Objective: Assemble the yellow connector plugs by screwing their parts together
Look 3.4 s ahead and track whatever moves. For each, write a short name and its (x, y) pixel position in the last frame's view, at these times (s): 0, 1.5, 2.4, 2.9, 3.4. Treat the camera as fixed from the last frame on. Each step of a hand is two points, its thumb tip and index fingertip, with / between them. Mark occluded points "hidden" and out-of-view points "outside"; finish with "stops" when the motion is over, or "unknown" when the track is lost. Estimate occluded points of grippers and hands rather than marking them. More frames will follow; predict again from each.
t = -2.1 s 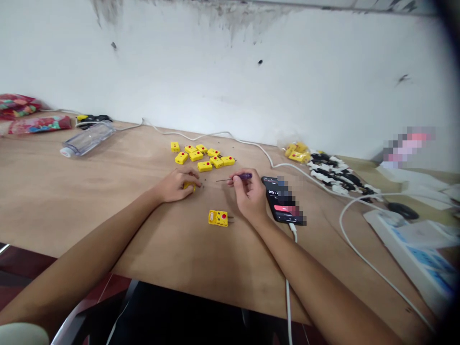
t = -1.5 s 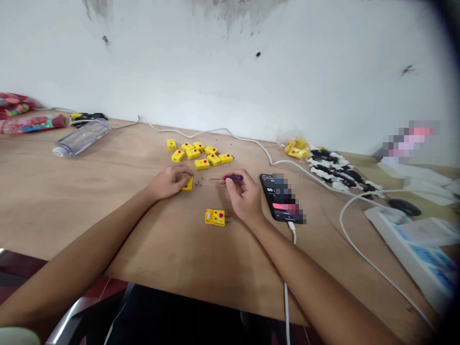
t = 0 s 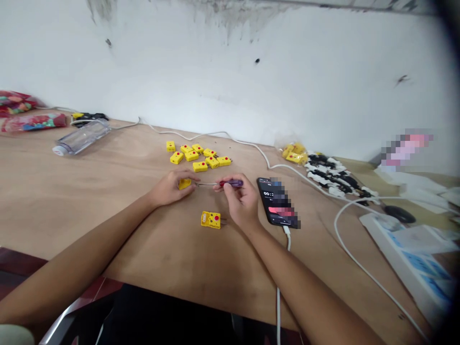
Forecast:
purple-handled screwdriver: (225, 184) (227, 189) (233, 202) (231, 201) (229, 201)
left hand: (196, 187)/(200, 184) (198, 193)/(203, 188) (199, 220)/(204, 214) stops
right hand: (225, 183)/(224, 183) (225, 190)/(224, 188) (228, 201)/(227, 201) (226, 202)/(226, 201) (222, 202)/(223, 199)

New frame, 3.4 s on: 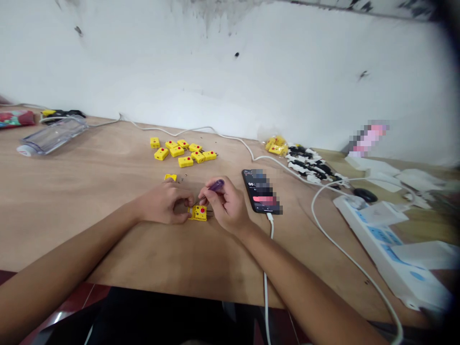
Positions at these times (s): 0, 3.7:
purple-handled screwdriver: (211, 190) (195, 183)
right hand: (205, 191)/(207, 189) (191, 184)/(193, 190)

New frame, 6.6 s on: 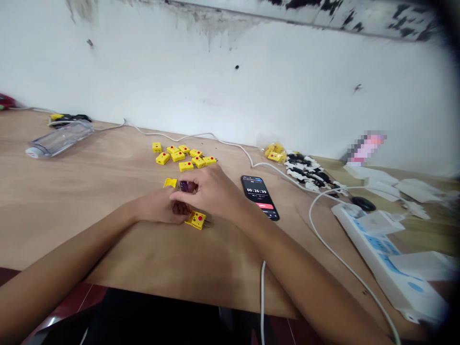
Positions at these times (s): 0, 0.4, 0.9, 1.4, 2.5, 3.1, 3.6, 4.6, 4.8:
purple-handled screwdriver: (185, 189) (211, 154) (196, 175) (194, 175) (196, 167) (214, 155) (240, 186) (227, 199) (226, 199)
open yellow connector plug: (195, 219) (196, 220) (196, 220) (195, 220) (195, 220) (195, 219) (203, 216) (207, 218) (207, 219)
left hand: (183, 215)/(186, 215) (185, 220)/(191, 218) (185, 220)/(192, 218) (170, 176)/(171, 176) (181, 184)/(181, 186) (183, 217)/(196, 215) (198, 224)/(197, 223) (200, 219)/(202, 222) (199, 219)/(202, 222)
right hand: (173, 193)/(190, 197) (198, 152)/(203, 157) (191, 177)/(190, 177) (190, 178)/(189, 176) (192, 170)/(189, 163) (212, 149)/(210, 128) (243, 181)/(255, 152) (227, 197)/(228, 174) (226, 197)/(227, 176)

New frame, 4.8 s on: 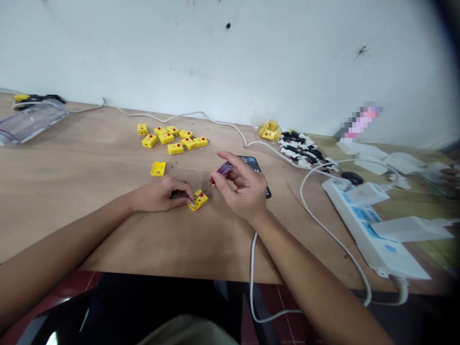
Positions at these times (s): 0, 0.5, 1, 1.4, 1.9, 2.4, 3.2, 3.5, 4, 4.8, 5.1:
purple-handled screwdriver: (216, 178) (215, 179) (215, 179) (213, 183) (208, 181) (206, 183) (206, 182) (204, 181) (207, 180) (196, 178) (193, 176)
right hand: (216, 176)/(216, 153) (214, 178)/(212, 157) (214, 179)/(211, 159) (210, 181)/(203, 166) (209, 182)/(197, 163) (200, 184)/(194, 171) (196, 182)/(192, 171) (197, 181)/(192, 171) (201, 178)/(193, 162) (180, 183)/(179, 170) (193, 181)/(180, 167)

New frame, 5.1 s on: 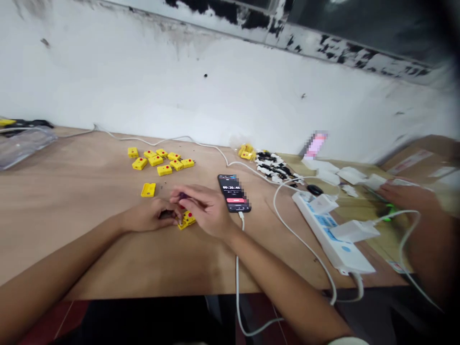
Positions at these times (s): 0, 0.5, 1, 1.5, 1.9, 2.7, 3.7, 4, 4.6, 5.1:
purple-handled screwdriver: (183, 199) (184, 206) (188, 204) (190, 207) (187, 208) (191, 206) (193, 207) (185, 207) stops
right hand: (183, 204)/(171, 193) (182, 208)/(173, 198) (190, 202)/(176, 188) (182, 206)/(182, 200) (189, 204)/(179, 195) (187, 201)/(186, 197) (188, 202)/(187, 197) (186, 202)/(173, 192) (183, 196)/(180, 193) (186, 199)/(176, 190)

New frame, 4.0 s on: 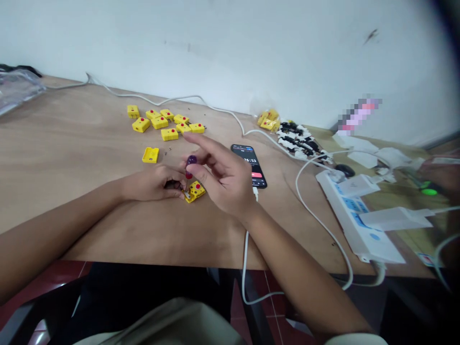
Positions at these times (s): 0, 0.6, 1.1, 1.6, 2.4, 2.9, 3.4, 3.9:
purple-handled screwdriver: (190, 171) (196, 168) (192, 168) (202, 165) (215, 154) (212, 159) (199, 162) (191, 165)
left hand: (185, 194)/(185, 193) (186, 194)/(185, 194) (186, 196)/(186, 195) (184, 194)/(185, 195) (152, 163)/(159, 147) (151, 161)/(160, 147) (159, 160)/(166, 155) (160, 159)/(165, 157)
right hand: (191, 164)/(174, 149) (188, 157)/(184, 153) (192, 161)/(180, 148) (198, 156)/(201, 148) (215, 155)/(218, 157) (214, 161)/(212, 161) (203, 166)/(199, 165) (194, 168)/(190, 168)

